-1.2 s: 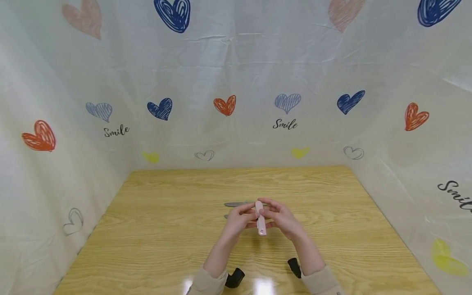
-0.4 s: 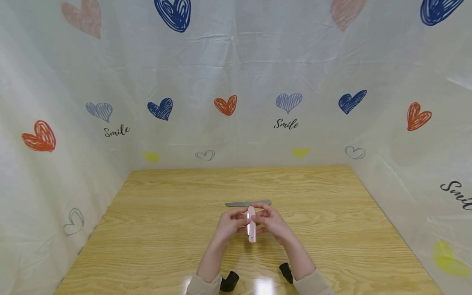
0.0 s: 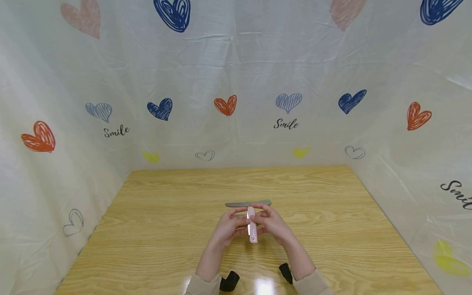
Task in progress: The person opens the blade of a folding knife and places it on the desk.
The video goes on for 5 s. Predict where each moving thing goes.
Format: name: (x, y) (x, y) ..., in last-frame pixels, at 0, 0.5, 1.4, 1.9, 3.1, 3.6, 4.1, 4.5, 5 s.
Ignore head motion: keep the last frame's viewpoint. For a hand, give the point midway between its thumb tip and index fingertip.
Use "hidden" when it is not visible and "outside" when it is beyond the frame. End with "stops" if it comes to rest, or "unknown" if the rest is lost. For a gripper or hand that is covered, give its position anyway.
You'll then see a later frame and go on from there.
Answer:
pink folding knife: (252, 225) (251, 225) (252, 226) (254, 230) (251, 215) (250, 212) (251, 210) (251, 211) (248, 207)
left hand: (247, 215) (246, 214) (244, 215) (240, 214) (227, 207) (225, 209) (225, 211) (224, 213) (220, 211)
right hand: (248, 213) (249, 212) (253, 212) (257, 211) (268, 208) stops

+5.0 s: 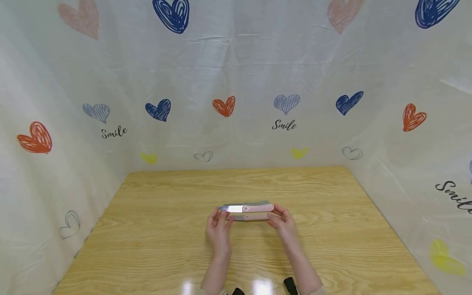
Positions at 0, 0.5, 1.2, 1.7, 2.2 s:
pink folding knife: (246, 208) (249, 214) (249, 227) (249, 233) (249, 234)
left hand: (219, 212) (221, 219) (221, 234) (221, 237) (222, 238)
right hand: (269, 212) (273, 218) (274, 231) (272, 237) (271, 239)

